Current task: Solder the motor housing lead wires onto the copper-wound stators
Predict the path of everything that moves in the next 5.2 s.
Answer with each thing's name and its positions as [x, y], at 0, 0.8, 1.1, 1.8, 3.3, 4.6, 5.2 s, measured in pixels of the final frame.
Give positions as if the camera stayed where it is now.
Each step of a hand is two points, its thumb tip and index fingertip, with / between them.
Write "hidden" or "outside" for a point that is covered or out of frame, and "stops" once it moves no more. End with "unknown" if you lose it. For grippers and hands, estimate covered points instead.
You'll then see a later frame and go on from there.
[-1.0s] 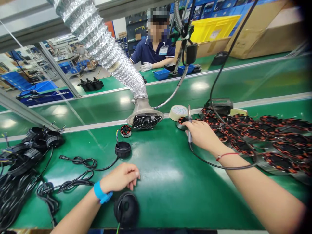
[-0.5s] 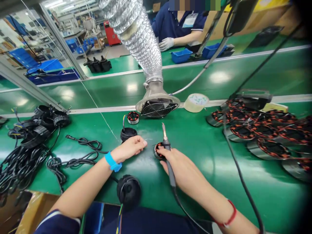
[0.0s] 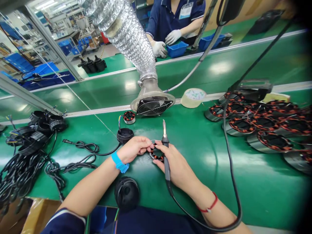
soldering iron: [166, 157] [167, 157] [167, 155] [174, 156] [175, 158] [175, 161] [185, 164]
copper-wound stator: [157, 152] [158, 149] [159, 149] [162, 148] [160, 147] stops
black motor housing with lead wires: [127, 193] [127, 193] [127, 193] [128, 192] [138, 176] [139, 177] [137, 164]
thin solder wire: [93, 113] [92, 117] [96, 111] [89, 118] [91, 116] [94, 115] [96, 117]
left hand: [153, 143]/[152, 147] [153, 151]/[151, 153] [151, 154]/[151, 161] [120, 205]/[127, 200] [149, 156]/[148, 153] [154, 159]/[151, 165] [149, 145]/[149, 147]
right hand: [155, 159]/[153, 146] [155, 156]/[156, 142] [155, 154]/[157, 141] [170, 157]/[161, 139] [155, 152]/[162, 140] [156, 158]/[162, 147] [175, 161]/[175, 151]

